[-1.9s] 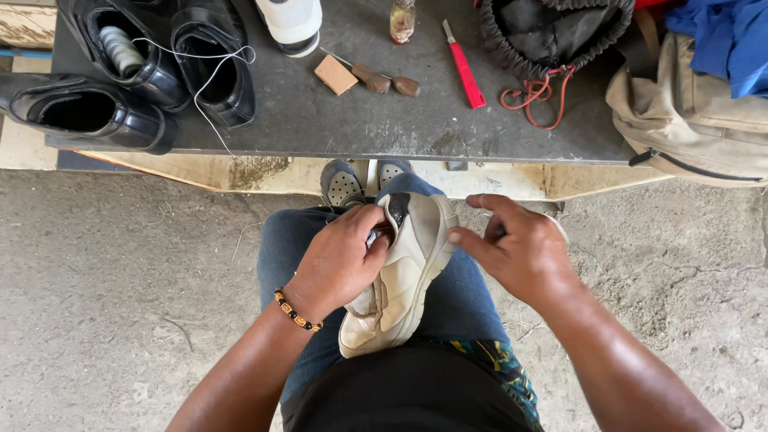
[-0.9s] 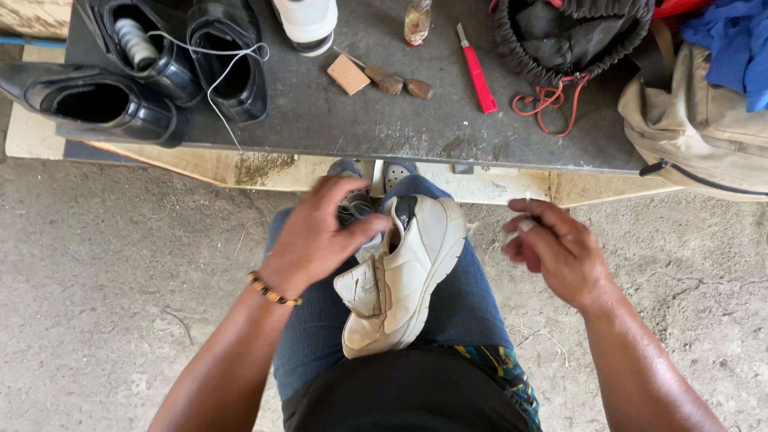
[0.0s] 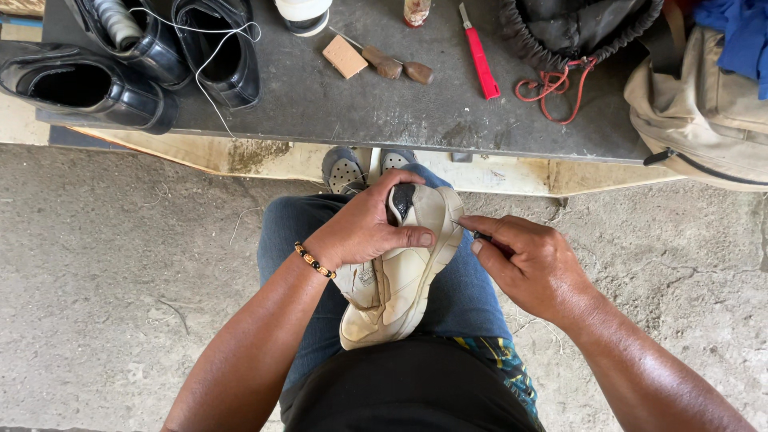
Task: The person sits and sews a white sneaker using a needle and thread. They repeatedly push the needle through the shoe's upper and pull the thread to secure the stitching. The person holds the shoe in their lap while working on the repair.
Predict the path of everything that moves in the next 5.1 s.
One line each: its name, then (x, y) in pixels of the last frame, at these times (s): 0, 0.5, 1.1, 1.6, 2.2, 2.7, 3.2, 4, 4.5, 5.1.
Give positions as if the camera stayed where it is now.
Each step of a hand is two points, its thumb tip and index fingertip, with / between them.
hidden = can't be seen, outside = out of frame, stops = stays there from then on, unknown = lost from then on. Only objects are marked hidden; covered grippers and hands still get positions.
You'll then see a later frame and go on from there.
worn white sneaker with beige panels: (403, 269) (406, 267) (407, 263) (405, 262) (405, 270) (402, 270) (406, 262) (412, 247) (405, 272) (405, 270)
dark-handled stitching awl: (485, 239) (468, 227) (464, 222) (464, 226) (455, 219) (451, 218) (458, 217) (491, 196) (479, 221) (486, 210)
white stitching thread: hidden hidden hidden hidden (367, 213) hidden hidden hidden (495, 211) (466, 209)
left hand: (436, 240)/(422, 180) (434, 237)/(425, 182) (435, 234)/(425, 184) (440, 234)/(431, 184) (334, 218)/(341, 218) (403, 220)/(413, 218) (401, 225)/(411, 228) (404, 228)/(424, 215) (406, 233)/(413, 229) (376, 212)/(368, 182)
right hand: (477, 238)/(461, 217) (476, 231)/(479, 236) (472, 221)/(479, 230) (459, 228)/(471, 223) (462, 223)/(463, 217) (455, 219)/(459, 215) (455, 222)/(458, 211) (447, 222)/(500, 188) (442, 232)/(469, 220) (485, 213)/(477, 199)

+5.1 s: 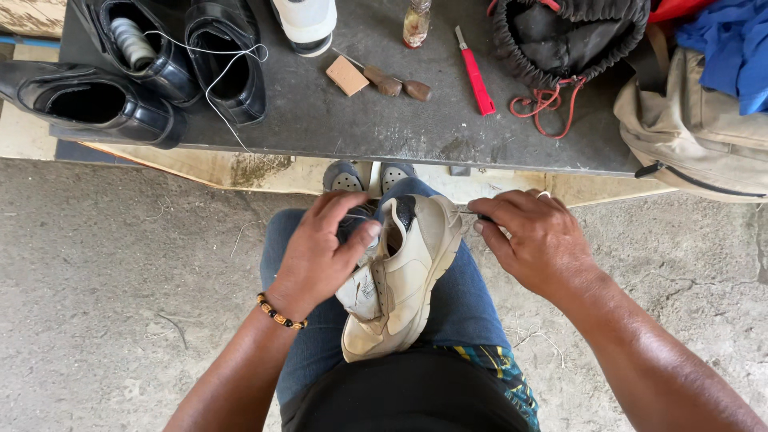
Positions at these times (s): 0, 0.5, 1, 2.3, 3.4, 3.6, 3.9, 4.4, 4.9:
dark-handled stitching awl: (482, 217) (497, 231) hidden (475, 238) (487, 194) (475, 180) (436, 135) (414, 95) (418, 110)
white stitching thread: (463, 216) (465, 227) (535, 200) (355, 216) (453, 225) stops
left hand: (376, 218)/(368, 190) (411, 247)/(390, 189) (396, 249)/(394, 236) (335, 215)/(309, 233) (423, 237)/(396, 192) (424, 233)/(399, 188) stops
right hand: (482, 220)/(473, 206) (487, 239)/(471, 234) (500, 225)/(478, 195) (438, 235)/(472, 243) (479, 200)/(471, 193) (463, 182)/(460, 179) (425, 137)/(424, 132) (413, 108)/(418, 82) (415, 118)/(426, 97)

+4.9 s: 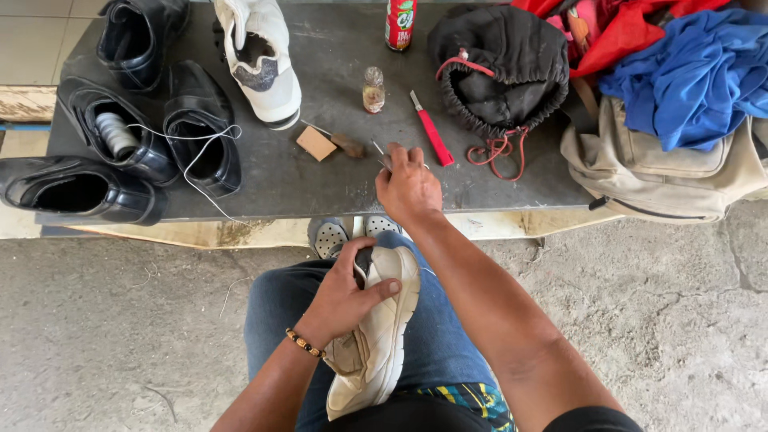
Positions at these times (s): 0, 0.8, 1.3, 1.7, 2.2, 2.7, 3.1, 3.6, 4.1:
dark-handled stitching awl: (386, 167) (407, 135) (502, 148) (481, 173) (473, 174) (461, 176) (460, 173) (457, 172) (460, 182)
short wooden-handled awl: (383, 156) (454, 147) (498, 141) hidden hidden hidden hidden hidden hidden
red utility knife: (433, 133) (404, 115) (410, 127) stops
right hand: (385, 175)/(392, 155) (409, 147)/(418, 133) (497, 150)/(505, 146) (478, 178)/(477, 166) (477, 180)/(465, 166) (461, 185)/(449, 172) (457, 179)/(448, 168) (455, 178)/(448, 171) (459, 191)/(450, 179)

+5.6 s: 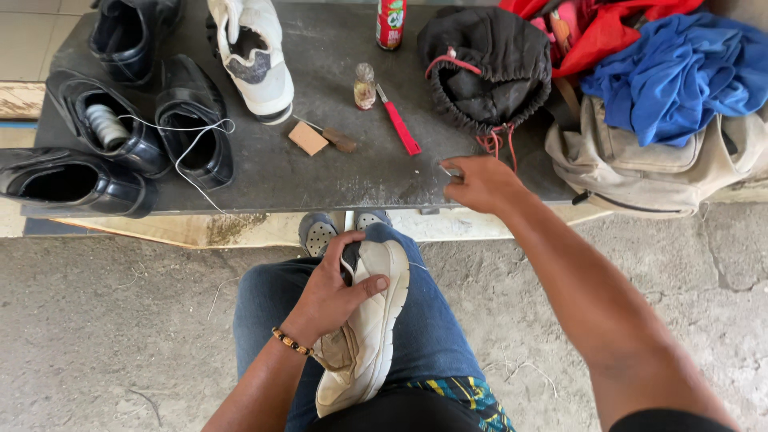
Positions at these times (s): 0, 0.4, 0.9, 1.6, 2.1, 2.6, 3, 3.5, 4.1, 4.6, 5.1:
dark-handled stitching awl: (454, 175) (380, 170) (362, 145) (429, 271) (424, 264) (425, 263) (427, 264) (441, 287) (434, 285) (435, 285) (422, 278)
short wooden-handled awl: hidden (379, 160) (366, 149) stops
left hand: (387, 278)/(361, 237) (386, 282)/(359, 239) (386, 281)/(360, 238) (402, 281)/(369, 227) (394, 273)/(362, 226) (394, 273)/(363, 226) (392, 281)/(360, 234) (395, 290)/(369, 239) stops
right hand: (450, 187)/(443, 169) (374, 180)/(380, 159) (359, 162)/(370, 144) (428, 263)/(415, 266) (420, 261)/(408, 262) (420, 261)/(409, 262) (426, 260)/(416, 263) (443, 289)/(424, 269) (426, 286)/(411, 270) (428, 283)/(414, 274) (425, 283)/(432, 289)

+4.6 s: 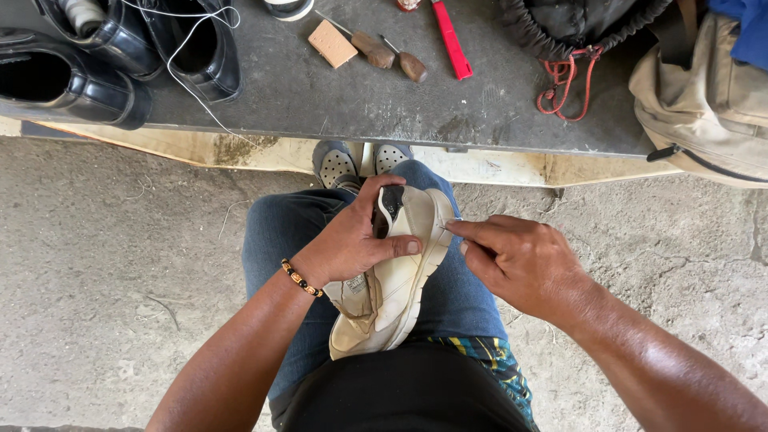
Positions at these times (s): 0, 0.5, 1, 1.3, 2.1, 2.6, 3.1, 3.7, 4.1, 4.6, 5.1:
dark-handled stitching awl: (473, 242) (457, 232) (452, 233) (454, 236) (452, 231) (443, 227) (441, 227) (440, 227) (454, 227) (459, 241) (502, 222)
white stitching thread: (454, 212) (454, 212) (454, 212) (454, 212) hidden hidden (348, 250) (360, 264) (393, 249) (444, 226) (473, 215)
left hand: (423, 242)/(403, 182) (424, 246)/(405, 185) (424, 243)/(405, 181) (420, 246)/(403, 188) (418, 241)/(399, 182) (400, 244)/(376, 185) (346, 214)/(355, 221) (387, 229)/(399, 224) (392, 229)/(404, 216) (387, 241)/(399, 229) (389, 227)/(403, 213)
right hand: (465, 240)/(449, 227) (461, 239)/(468, 245) (458, 239)/(459, 241) (454, 241)/(457, 239) (443, 235)/(454, 233) (435, 231)/(447, 220) (440, 225)/(446, 216) (438, 232)/(443, 220) (434, 236)/(465, 219) (462, 240)/(452, 238) (480, 225)/(482, 221)

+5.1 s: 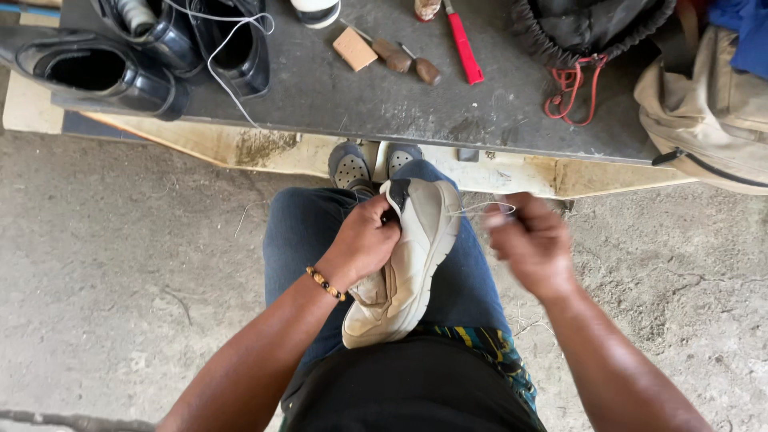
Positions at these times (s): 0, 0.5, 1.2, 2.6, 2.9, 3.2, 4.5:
dark-handled stitching awl: (510, 214) (477, 223) (476, 216) (510, 241) (480, 225) (477, 225) (493, 222)
white stitching thread: (482, 208) (451, 210) (458, 212) (506, 189) (373, 212) (369, 202) (478, 205)
left hand: (402, 216)/(415, 204) (337, 205)/(340, 185) (399, 224)/(383, 174) (385, 224)/(386, 211) (378, 219)/(368, 214) (359, 208)/(335, 225) (424, 222)/(430, 210)
right hand: (489, 216)/(491, 212) (457, 232)/(468, 214) (483, 219)/(477, 208) (517, 213)/(497, 204) (437, 224)/(467, 224) (439, 224)/(470, 228) (480, 228)/(465, 216)

